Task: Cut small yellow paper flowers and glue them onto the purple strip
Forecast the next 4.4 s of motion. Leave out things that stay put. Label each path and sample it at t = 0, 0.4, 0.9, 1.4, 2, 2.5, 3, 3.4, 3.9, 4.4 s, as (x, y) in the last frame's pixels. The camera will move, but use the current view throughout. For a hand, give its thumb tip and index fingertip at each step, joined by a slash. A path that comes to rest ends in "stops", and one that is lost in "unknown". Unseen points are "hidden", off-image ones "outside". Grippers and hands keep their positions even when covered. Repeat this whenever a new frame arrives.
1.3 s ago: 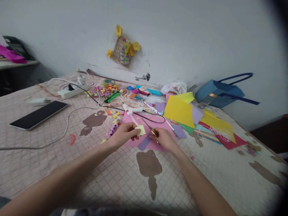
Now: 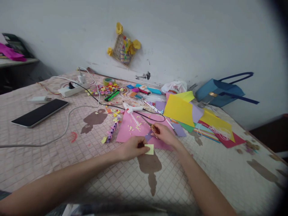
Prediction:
gold-handled scissors: (152, 127) (155, 125) (178, 114) (153, 124) (153, 124) (153, 124) (154, 124) (152, 125) (144, 134) (144, 134)
small pale yellow paper piece: (149, 149) (150, 150) (149, 145) (142, 132) (142, 132) (141, 131) (142, 131) (139, 127) (134, 119) (134, 120)
purple paper strip: (148, 136) (148, 133) (164, 120) stops
left hand: (149, 149)/(145, 150) (149, 150)/(146, 152) (150, 145)/(146, 147) (145, 133)/(141, 135) (145, 133)/(141, 135) (144, 130)/(140, 133) (144, 130)/(140, 133) (141, 126)/(137, 128) (134, 119)/(131, 122) (136, 119)/(131, 123)
right hand: (152, 133)/(154, 132) (154, 130)/(157, 129) (171, 118)/(173, 118) (146, 133)/(149, 132) (146, 132)/(148, 132) (146, 133)/(149, 133) (146, 132)/(149, 133) (149, 127)/(147, 134) (141, 137)/(146, 143) (141, 137)/(146, 144)

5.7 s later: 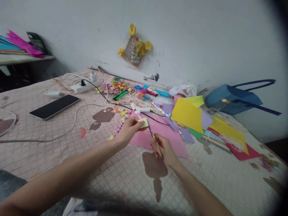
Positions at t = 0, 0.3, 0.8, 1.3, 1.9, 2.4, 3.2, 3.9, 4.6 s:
gold-handled scissors: (153, 136) (153, 136) (157, 130) (162, 128) (158, 131) (152, 137) stops
small pale yellow paper piece: (144, 122) (144, 123) (148, 129) (151, 134) (148, 128) (143, 121) stops
left hand: (145, 122)/(141, 124) (146, 123)/(141, 125) (150, 128)/(146, 130) (153, 135)/(150, 137) (149, 127)/(146, 130) (144, 120)/(141, 122) stops
right hand: (150, 139)/(154, 147) (150, 139)/(154, 146) (151, 137)/(153, 139) (156, 134)/(157, 139) (154, 133)/(153, 140) (149, 138)/(151, 146) (149, 139)/(152, 146) stops

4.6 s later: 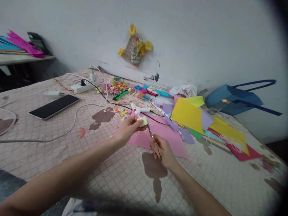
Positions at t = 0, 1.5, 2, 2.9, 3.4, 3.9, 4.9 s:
gold-handled scissors: (152, 136) (160, 130) stops
small pale yellow paper piece: (143, 121) (150, 133) (150, 135) stops
left hand: (145, 121)/(141, 123) (151, 132)/(148, 135) (151, 131)/(147, 134) (151, 133)/(148, 135) (152, 133)/(148, 134) (152, 135)/(148, 135) (152, 129)/(151, 134)
right hand: (149, 139)/(153, 147) (153, 136)/(154, 139) (156, 133)/(158, 140) (155, 135)/(157, 139) (155, 135)/(157, 139) (154, 136)/(155, 136) (155, 135)/(155, 139)

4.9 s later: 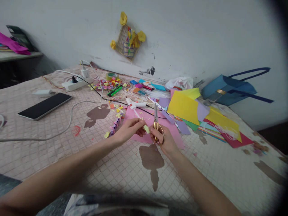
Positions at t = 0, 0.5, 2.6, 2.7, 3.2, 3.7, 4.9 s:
right hand: (150, 128)/(151, 133) (148, 130)/(151, 134) (169, 113)/(166, 109) (155, 124)/(152, 121) (152, 130)/(146, 126) (151, 130)/(148, 124) (149, 133)/(146, 128)

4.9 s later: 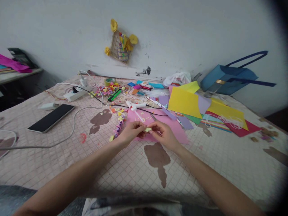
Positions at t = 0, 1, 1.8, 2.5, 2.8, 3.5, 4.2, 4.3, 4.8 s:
left hand: (149, 126)/(145, 129) (151, 129)/(148, 128) (146, 131)/(151, 127) (149, 128)/(147, 127) (149, 128)/(146, 127) (150, 129)/(149, 130) stops
right hand: (151, 132)/(148, 128) (149, 131)/(150, 130) (152, 128)/(153, 128) (152, 129)/(151, 131) stops

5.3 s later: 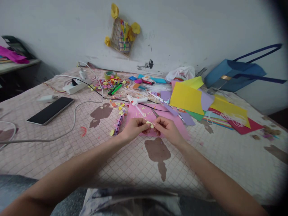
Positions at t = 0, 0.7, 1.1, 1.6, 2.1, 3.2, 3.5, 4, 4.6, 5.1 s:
gold-handled scissors: (156, 115) (156, 115) (156, 115) (156, 115) (156, 115) (157, 119) (159, 117) (157, 118) (158, 124) (158, 121)
small pale yellow paper piece: (150, 124) (150, 126) (150, 125) (151, 127) (151, 131) (150, 129) (152, 129) (150, 131) (144, 125) (149, 130)
left hand: (153, 125)/(150, 128) (154, 130)/(151, 132) (154, 128)/(149, 131) (154, 128)/(149, 130) (154, 127)/(149, 132) (155, 130)/(149, 131) (153, 135)/(148, 137) (152, 128)/(148, 131) (147, 124)/(143, 125) (152, 130)/(148, 130)
right hand: (153, 124)/(155, 128) (155, 122)/(155, 128) (155, 121)/(155, 129) (153, 124)/(155, 130) (152, 124)/(154, 129) (151, 126)/(155, 128) (153, 125)/(157, 128) (152, 126)/(154, 129) (159, 128)/(161, 134) (152, 129)/(153, 131)

